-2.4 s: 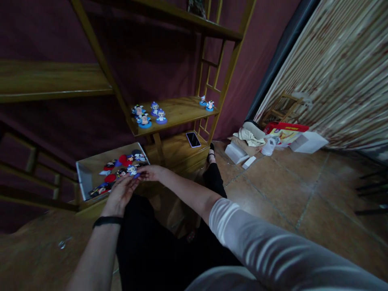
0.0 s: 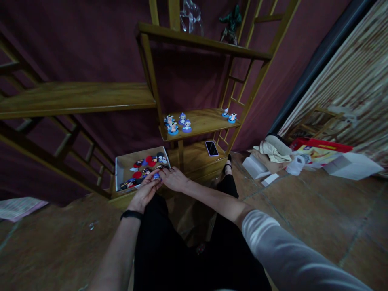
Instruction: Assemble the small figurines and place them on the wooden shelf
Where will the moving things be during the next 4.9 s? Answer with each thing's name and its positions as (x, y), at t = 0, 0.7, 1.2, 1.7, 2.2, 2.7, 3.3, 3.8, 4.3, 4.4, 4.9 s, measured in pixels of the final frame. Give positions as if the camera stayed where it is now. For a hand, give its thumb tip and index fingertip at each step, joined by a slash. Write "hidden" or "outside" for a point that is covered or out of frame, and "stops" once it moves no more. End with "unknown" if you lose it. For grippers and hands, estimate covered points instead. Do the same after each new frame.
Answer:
small purple and white figurine: (156, 175) (157, 174) (160, 173) (165, 175) (164, 176) (165, 177) (168, 179) (169, 180) (168, 179) (168, 181) (165, 180)
left hand: (161, 181)/(158, 170) (161, 180)/(159, 173) (160, 180)/(159, 173) (163, 181)/(163, 174) (163, 180)/(163, 176) (162, 179)/(164, 176) (167, 184)/(168, 178) (166, 184)/(169, 178) (167, 183)/(167, 180) (167, 183)/(166, 181) (164, 181)/(161, 181)
right hand: (163, 179)/(161, 174) (162, 178)/(161, 173) (164, 177)/(161, 171) (165, 178)/(165, 175) (167, 178)/(168, 174) (166, 178)/(167, 176) (168, 182)/(170, 179) stops

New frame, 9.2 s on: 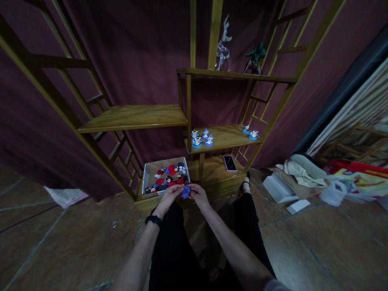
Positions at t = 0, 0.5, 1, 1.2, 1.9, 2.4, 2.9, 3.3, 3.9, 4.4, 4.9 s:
small purple and white figurine: (186, 192) (186, 190) (187, 187) (188, 188) (187, 185) (186, 184) (185, 183) (185, 183) (188, 185) stops

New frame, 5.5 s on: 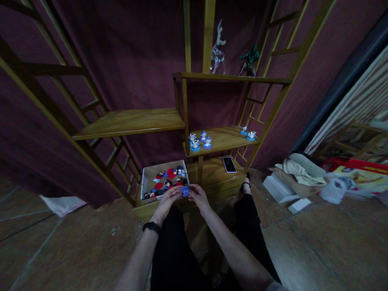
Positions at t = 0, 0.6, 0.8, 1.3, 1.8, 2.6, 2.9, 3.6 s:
left hand: (182, 194)/(183, 187) (182, 195)/(184, 189) (183, 195)/(184, 189) (182, 193)/(184, 190) (185, 196)/(185, 190) (187, 198)/(188, 191) (188, 201)/(189, 193) (188, 202)/(190, 192)

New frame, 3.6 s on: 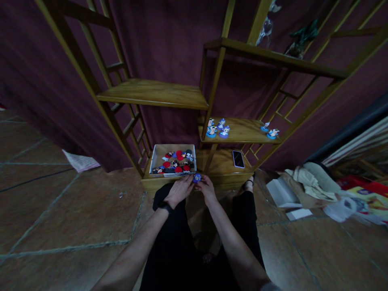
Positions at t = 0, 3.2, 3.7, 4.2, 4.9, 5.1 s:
small purple and white figurine: (197, 178) (189, 172) (190, 172) (189, 175) (199, 183) (200, 185)
left hand: (194, 185)/(197, 176) (191, 179)/(186, 174) (191, 179)/(187, 174) (191, 181)/(189, 175) (193, 188)/(200, 181) (194, 189)/(201, 181)

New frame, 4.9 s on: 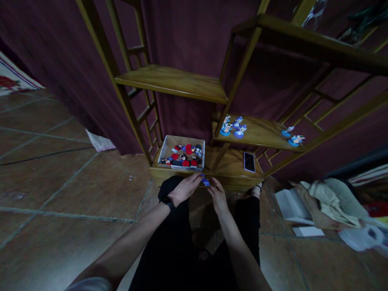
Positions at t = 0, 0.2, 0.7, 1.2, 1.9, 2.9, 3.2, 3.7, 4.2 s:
small purple and white figurine: (205, 181) (206, 183) (207, 182) (209, 183) (207, 177) (208, 175) (207, 174) (210, 173) (213, 173)
left hand: (199, 185)/(206, 179) (199, 186)/(208, 179) (198, 186)/(209, 180) (200, 187)/(210, 180) (207, 178)/(207, 176) (208, 175)/(208, 174) (207, 175)/(207, 174) (208, 177)/(207, 174) (208, 177)/(210, 171)
right hand: (212, 187)/(213, 179) (206, 185)/(208, 176) (206, 185)/(209, 176) (208, 186)/(210, 177) (208, 178)/(207, 176) (207, 176)/(207, 174) (206, 176)/(207, 174) (208, 176)/(207, 173) (213, 175)/(213, 173)

